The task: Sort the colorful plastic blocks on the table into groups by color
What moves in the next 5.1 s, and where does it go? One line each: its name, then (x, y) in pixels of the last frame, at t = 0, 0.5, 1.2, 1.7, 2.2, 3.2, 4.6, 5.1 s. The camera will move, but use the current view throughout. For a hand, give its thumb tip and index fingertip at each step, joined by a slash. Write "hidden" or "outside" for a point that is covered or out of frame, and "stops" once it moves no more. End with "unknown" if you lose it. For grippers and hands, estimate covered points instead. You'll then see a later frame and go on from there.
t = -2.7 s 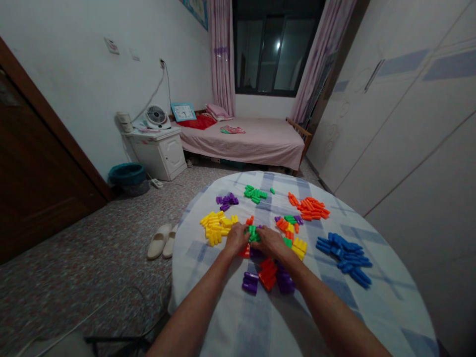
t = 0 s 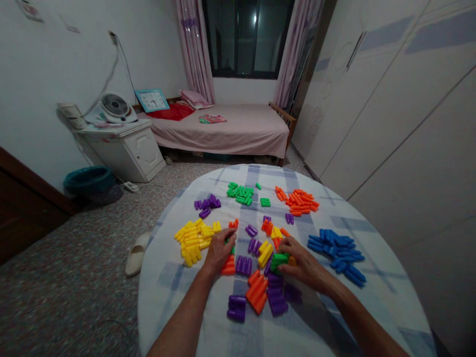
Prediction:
long green block: (278, 261) (262, 205) hidden hidden hidden hidden hidden hidden
small purple block: (267, 219) (267, 219) (267, 219) (267, 219) (267, 219) (267, 219) (277, 223) (252, 210)
short orange block: (234, 224) (234, 224) (234, 224) (237, 223) (252, 230) (253, 237) stops
left hand: (236, 236)/(238, 231) (235, 235)/(238, 231) (236, 235)/(238, 231) (239, 238)/(240, 230) (251, 240)/(249, 225) (228, 232)/(230, 228) (268, 229)/(280, 223) (238, 208)/(246, 201)
right hand: (281, 266)/(276, 261) (266, 201)/(266, 201) (284, 218)/(280, 213) (293, 235)/(285, 233) (292, 236)/(285, 233) (294, 226)/(287, 216) (297, 232)/(289, 232) (296, 232)/(289, 232)

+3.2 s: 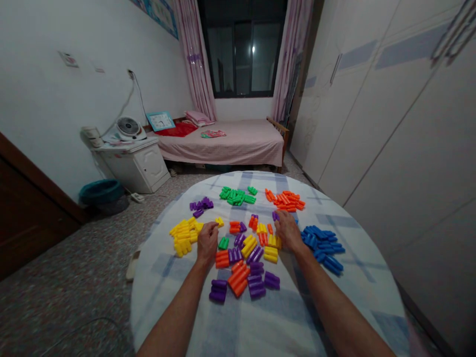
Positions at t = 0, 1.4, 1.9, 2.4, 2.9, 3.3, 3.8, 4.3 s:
small purple block: (254, 217) (261, 220) (236, 207) (214, 196) stops
bunch of short purple blocks: (240, 235) (240, 235) (240, 235) (242, 234) (243, 235) (246, 233) (213, 206) (204, 210)
left hand: (217, 228)/(219, 225) (255, 226)/(267, 221) (227, 207)/(236, 201) (239, 240)/(246, 222) (240, 248)/(249, 233) (244, 245)/(249, 234) (216, 214)/(216, 208) (236, 235)/(240, 229)
right hand: (278, 222)/(273, 214) (279, 226)/(274, 228) stops

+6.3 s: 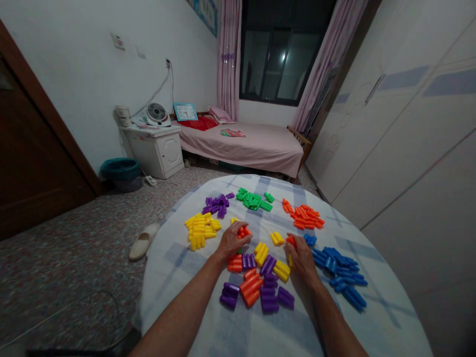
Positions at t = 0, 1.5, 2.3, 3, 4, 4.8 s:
short orange block: (242, 232) (264, 226) hidden hidden hidden hidden
short blue block: (310, 240) (310, 240) (312, 245) (314, 249) hidden hidden
purple block: (286, 298) (286, 298) (286, 298) (284, 296) (256, 251) hidden
left hand: (249, 236)/(249, 225) (239, 221)/(245, 225) (238, 220)/(243, 226) (236, 218)/(242, 225) (239, 221)/(244, 228) (254, 237)/(254, 236)

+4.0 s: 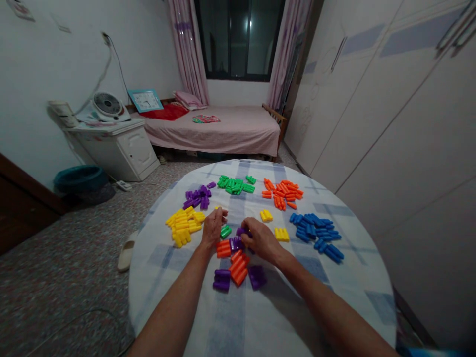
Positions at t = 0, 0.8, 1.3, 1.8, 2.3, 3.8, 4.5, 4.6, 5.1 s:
long yellow block: (249, 235) (249, 235) (253, 234) (226, 241) (196, 248) stops
short yellow block: (266, 215) (266, 215) (266, 215) (266, 215) (266, 215) (229, 207) (165, 227) (165, 228) (169, 235)
left hand: (221, 209)/(228, 215) (239, 221)/(239, 220) (258, 240)/(255, 231) (202, 227)/(202, 218) (223, 218)/(229, 213) (229, 214)/(229, 205) (162, 223)/(162, 219) (162, 223)/(160, 219) (244, 254)/(239, 238)
right hand: (245, 236)/(243, 233) (268, 228)/(265, 221) (288, 227)/(281, 222) (287, 227)/(280, 222) stops

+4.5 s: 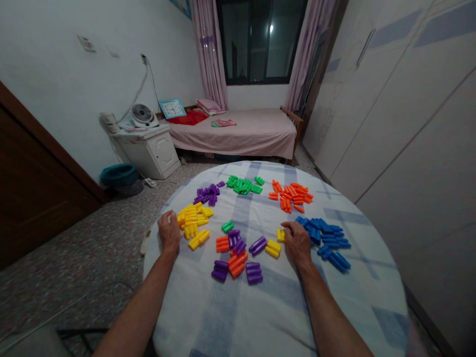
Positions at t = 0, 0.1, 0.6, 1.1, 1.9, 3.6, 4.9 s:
bunch of purple blocks: (244, 244) (244, 244) (242, 242) (249, 245) (260, 244) (211, 185) (208, 187)
pair of large purple blocks: (237, 272) (237, 272) (237, 272) (237, 272) (237, 272) (237, 272) (256, 279)
left hand: (173, 214)/(175, 211) (173, 214)/(172, 211) (243, 250)/(240, 234) (243, 241)/(243, 235) (263, 251)/(267, 237) (217, 181)/(214, 181) (260, 288)/(262, 272)

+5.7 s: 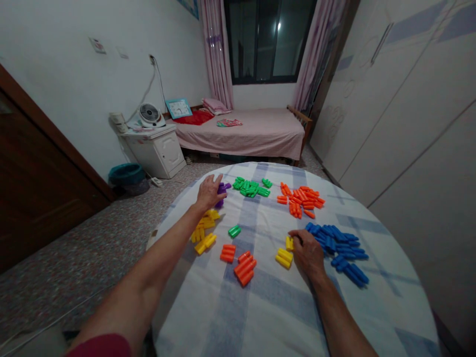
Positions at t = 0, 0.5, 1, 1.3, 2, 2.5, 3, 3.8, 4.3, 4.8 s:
pair of large purple blocks: (221, 196) (229, 204) stops
bunch of large orange blocks: (239, 264) (245, 269) (245, 264) (213, 243) (217, 252) stops
short green block: (235, 231) (235, 231) (235, 231) (235, 231) (256, 207) (267, 202) stops
pair of yellow blocks: (286, 253) (286, 253) (286, 253) (286, 253) (286, 253) (290, 244) (281, 236) (229, 212) (223, 226) (223, 226)
left hand: (226, 193)/(224, 177) (245, 272)/(246, 254) (253, 279)/(257, 265) (226, 253)/(228, 244) (254, 213)/(256, 203) (300, 273)/(300, 247) (287, 247)/(286, 244) (237, 218)/(236, 220) (211, 200)/(211, 197) (193, 213)/(198, 207)
right hand: (297, 238)/(290, 236) (296, 237)/(290, 235) (306, 234)/(298, 228) (312, 233)/(305, 225) (306, 235)/(299, 229) (307, 230)/(301, 224) (306, 232)/(301, 225) (302, 234)/(296, 228) (307, 235)/(302, 226) (360, 240)/(362, 236)

